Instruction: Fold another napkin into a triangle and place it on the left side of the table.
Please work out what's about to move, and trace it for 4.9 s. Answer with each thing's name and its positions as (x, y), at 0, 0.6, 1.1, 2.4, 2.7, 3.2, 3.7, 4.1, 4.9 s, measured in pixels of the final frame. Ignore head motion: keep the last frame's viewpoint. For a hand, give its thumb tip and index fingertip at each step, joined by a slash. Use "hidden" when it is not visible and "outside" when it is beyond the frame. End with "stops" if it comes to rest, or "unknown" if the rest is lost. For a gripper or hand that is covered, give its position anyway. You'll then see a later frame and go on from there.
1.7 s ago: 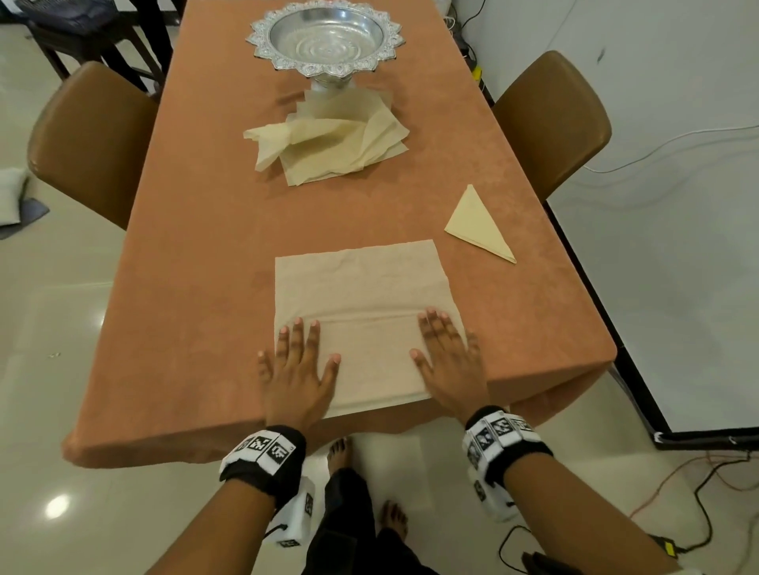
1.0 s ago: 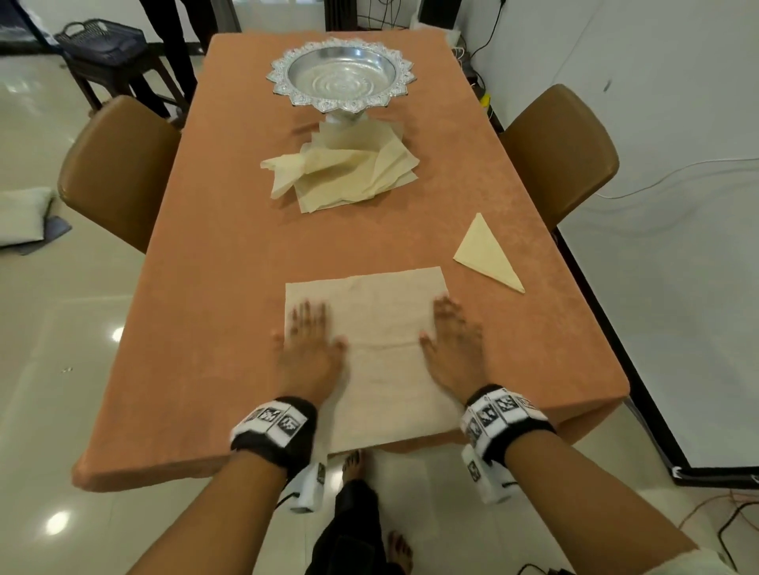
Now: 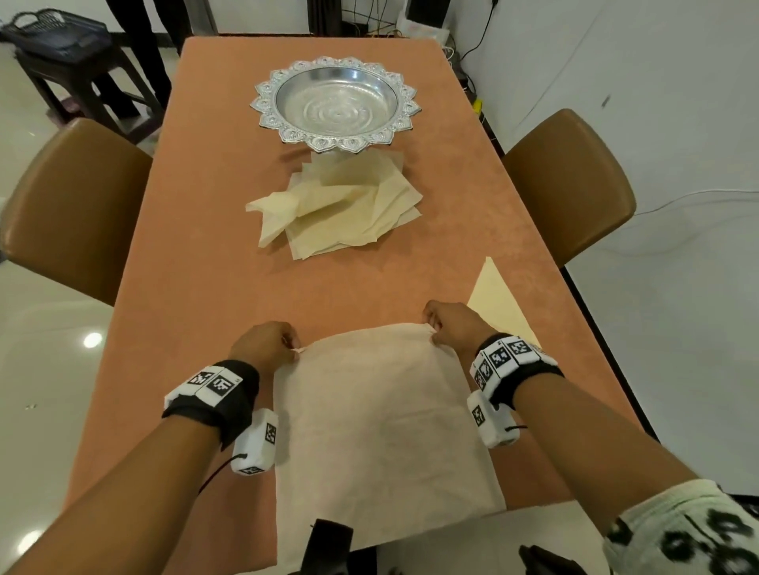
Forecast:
beige paper napkin: (379, 429) (374, 417) (364, 386) (372, 437) (373, 436) (388, 488) (388, 484) (388, 488) (389, 478)
left hand: (294, 357)/(296, 351) (295, 338)/(297, 329) (281, 306)/(285, 307) (284, 503)/(282, 488) (282, 491)/(275, 483) (302, 567)/(289, 551) (349, 497)/(320, 440) (331, 488)/(312, 428) (363, 476)/(349, 426)
right hand: (435, 338)/(425, 321) (428, 329)/(425, 314) (430, 292)/(422, 290) (473, 462)/(468, 451) (484, 455)/(473, 451) (503, 512)/(496, 503) (413, 483)/(424, 421) (412, 485)/(425, 421) (400, 462)/(407, 413)

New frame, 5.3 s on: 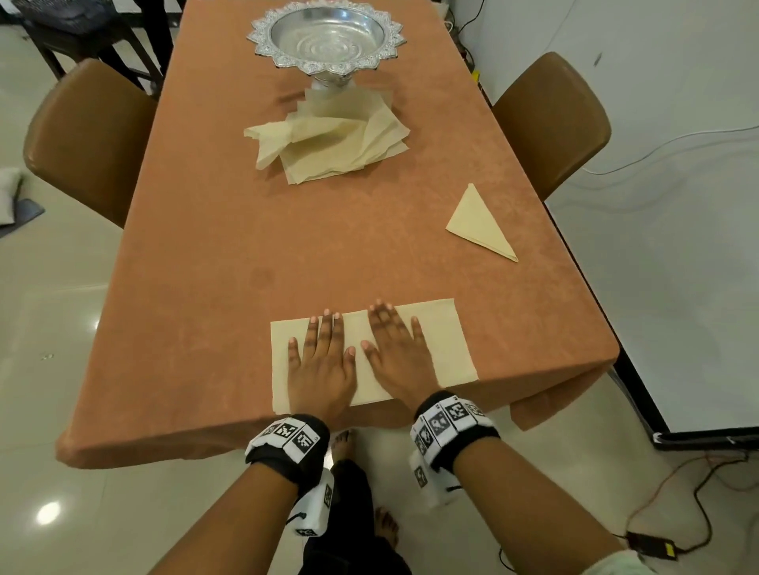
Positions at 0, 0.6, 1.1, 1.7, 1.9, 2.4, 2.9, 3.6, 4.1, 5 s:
beige paper napkin: (370, 353) (372, 352) (372, 354) (374, 356) (363, 357) (386, 348) (389, 363) (367, 324) (376, 272) (369, 270)
left hand: (348, 348)/(337, 316) (350, 348)/(338, 315) (372, 345)/(353, 315) (351, 346)/(330, 315) (299, 354)/(274, 327) (390, 278)/(398, 259) (454, 308)/(455, 299) (407, 239)/(408, 229) (351, 186)/(355, 183) (375, 214)/(382, 196)
right hand: (366, 339)/(375, 305) (411, 333)/(421, 300) (424, 333)/(433, 298) (424, 333)/(433, 298) (424, 333)/(433, 299) (482, 308)/(471, 302) (482, 362)/(497, 368) (447, 284)/(451, 287) (413, 205)/(416, 204) (397, 204)/(393, 206)

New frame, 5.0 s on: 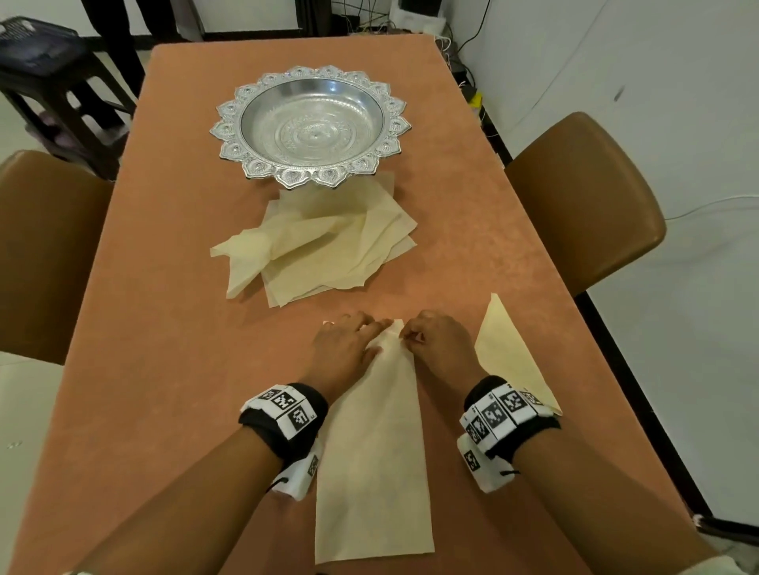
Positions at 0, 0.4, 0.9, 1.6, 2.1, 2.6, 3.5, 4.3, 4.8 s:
beige paper napkin: (372, 432) (370, 431) (371, 431) (371, 431) (371, 431) (372, 427) (374, 401) (379, 409) (375, 456)
left hand: (378, 352)/(386, 326) (378, 347)/(382, 331) (376, 348)/(378, 335) (378, 349)/(373, 328) (376, 348)/(362, 304) (346, 384)/(334, 322) (340, 312)/(325, 317) (331, 325)/(331, 318) (325, 432)/(331, 397)
right hand: (405, 337)/(401, 337) (415, 345)/(401, 334) (406, 318)/(391, 304) (421, 311)/(414, 312) (393, 337)/(396, 327) (397, 335)/(401, 316) (408, 305)/(408, 305) (408, 327)/(404, 330) (426, 418)/(419, 415)

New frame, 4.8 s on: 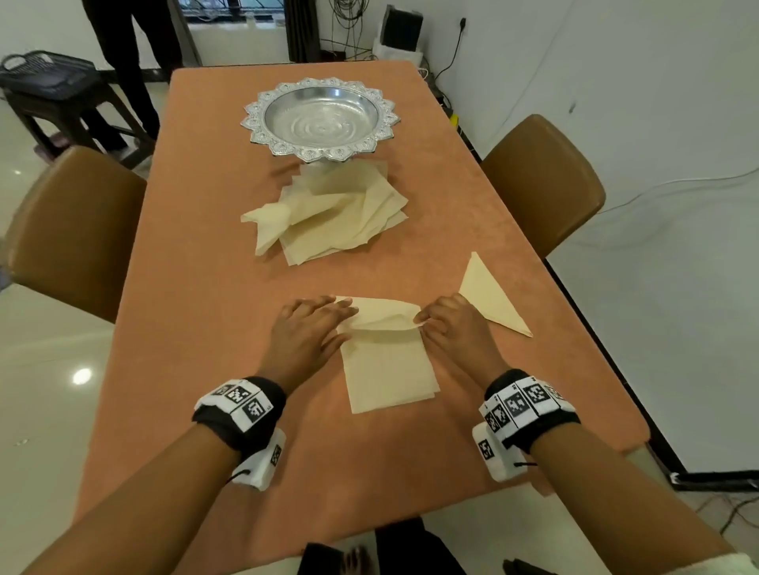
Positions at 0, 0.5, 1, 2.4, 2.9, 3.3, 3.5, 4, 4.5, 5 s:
beige paper napkin: (385, 353) (384, 362) (388, 367) (416, 456) stops
left hand: (347, 333)/(349, 311) (353, 432)/(352, 410) (342, 423)/(342, 419) (381, 491)/(369, 482) (378, 490)/(359, 450) (386, 475)/(367, 441) (374, 478)/(367, 456) (379, 507)/(369, 494) (438, 502)/(390, 415) (389, 539)/(385, 473)
right hand: (424, 324)/(418, 325) (427, 385)/(422, 375) (438, 412)/(438, 406) (459, 456)/(466, 444) (444, 491)/(441, 487) (404, 499)/(407, 471) (458, 463)/(449, 457) (481, 485)/(470, 479) (431, 471)/(426, 426) (449, 518)/(444, 478)

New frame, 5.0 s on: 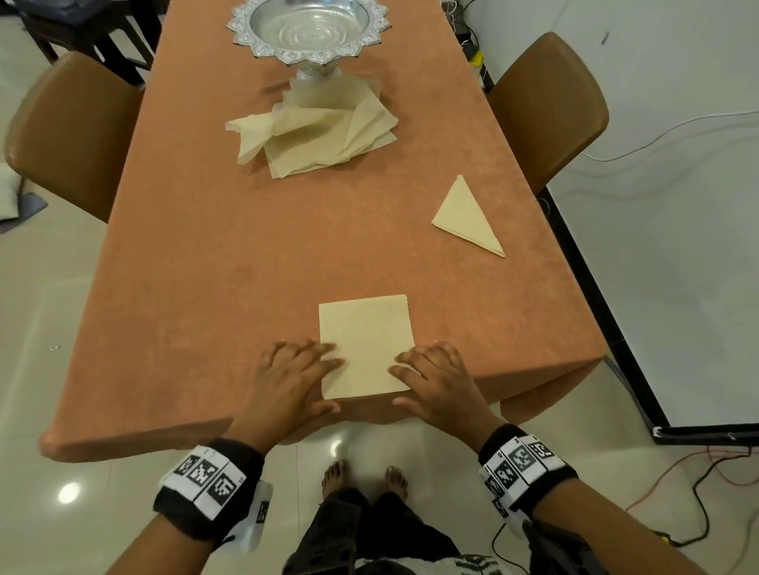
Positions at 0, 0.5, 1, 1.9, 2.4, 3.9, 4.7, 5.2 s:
beige paper napkin: (366, 346) (367, 349) (360, 349) (363, 349) (361, 350) (378, 342) (368, 320) (366, 317)
left hand: (336, 415)/(338, 360) (342, 398)/(331, 404) (343, 347)/(335, 313) (344, 336)/(333, 302) (334, 326)/(317, 292) (316, 352)/(321, 340) (323, 341)/(317, 331) (316, 340)/(316, 334)
right hand: (394, 405)/(394, 371) (418, 382)/(413, 377) (354, 342)/(362, 308) (377, 338)/(383, 301) (381, 338)/(384, 305) (381, 410)/(375, 391) (380, 301)/(383, 301) (370, 293)/(374, 288)

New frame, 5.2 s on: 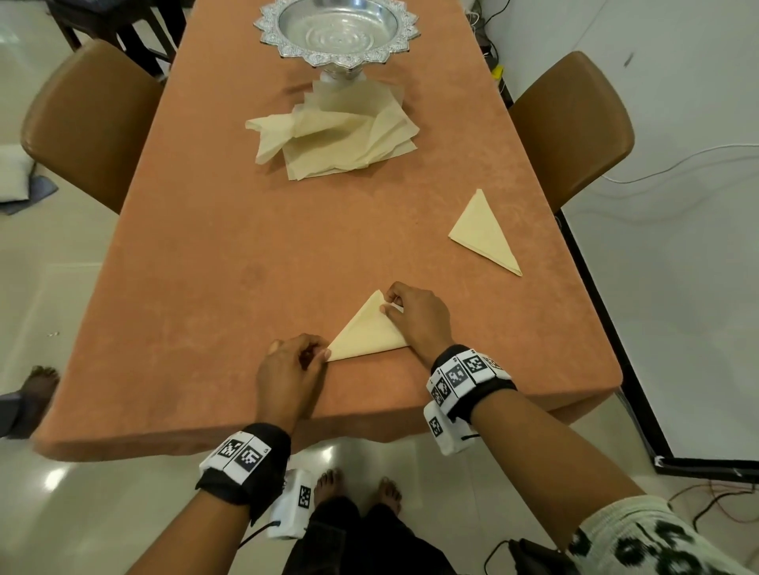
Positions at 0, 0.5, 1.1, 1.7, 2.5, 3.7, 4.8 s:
beige paper napkin: (377, 328) (380, 329) (379, 330) (395, 377) (398, 377) (392, 378) (368, 354)
left hand: (326, 350)/(325, 343) (323, 352)/(324, 343) (326, 373)/(326, 365) (346, 413)/(337, 404) (361, 376)/(353, 342) (368, 383)/(362, 348) (330, 354)/(328, 344)
right hand: (382, 304)/(386, 300) (444, 322)/(439, 308) (439, 344)/(432, 341) (456, 396)/(450, 389) (454, 364)/(465, 328) (386, 380)/(389, 342) (395, 355)/(415, 333)

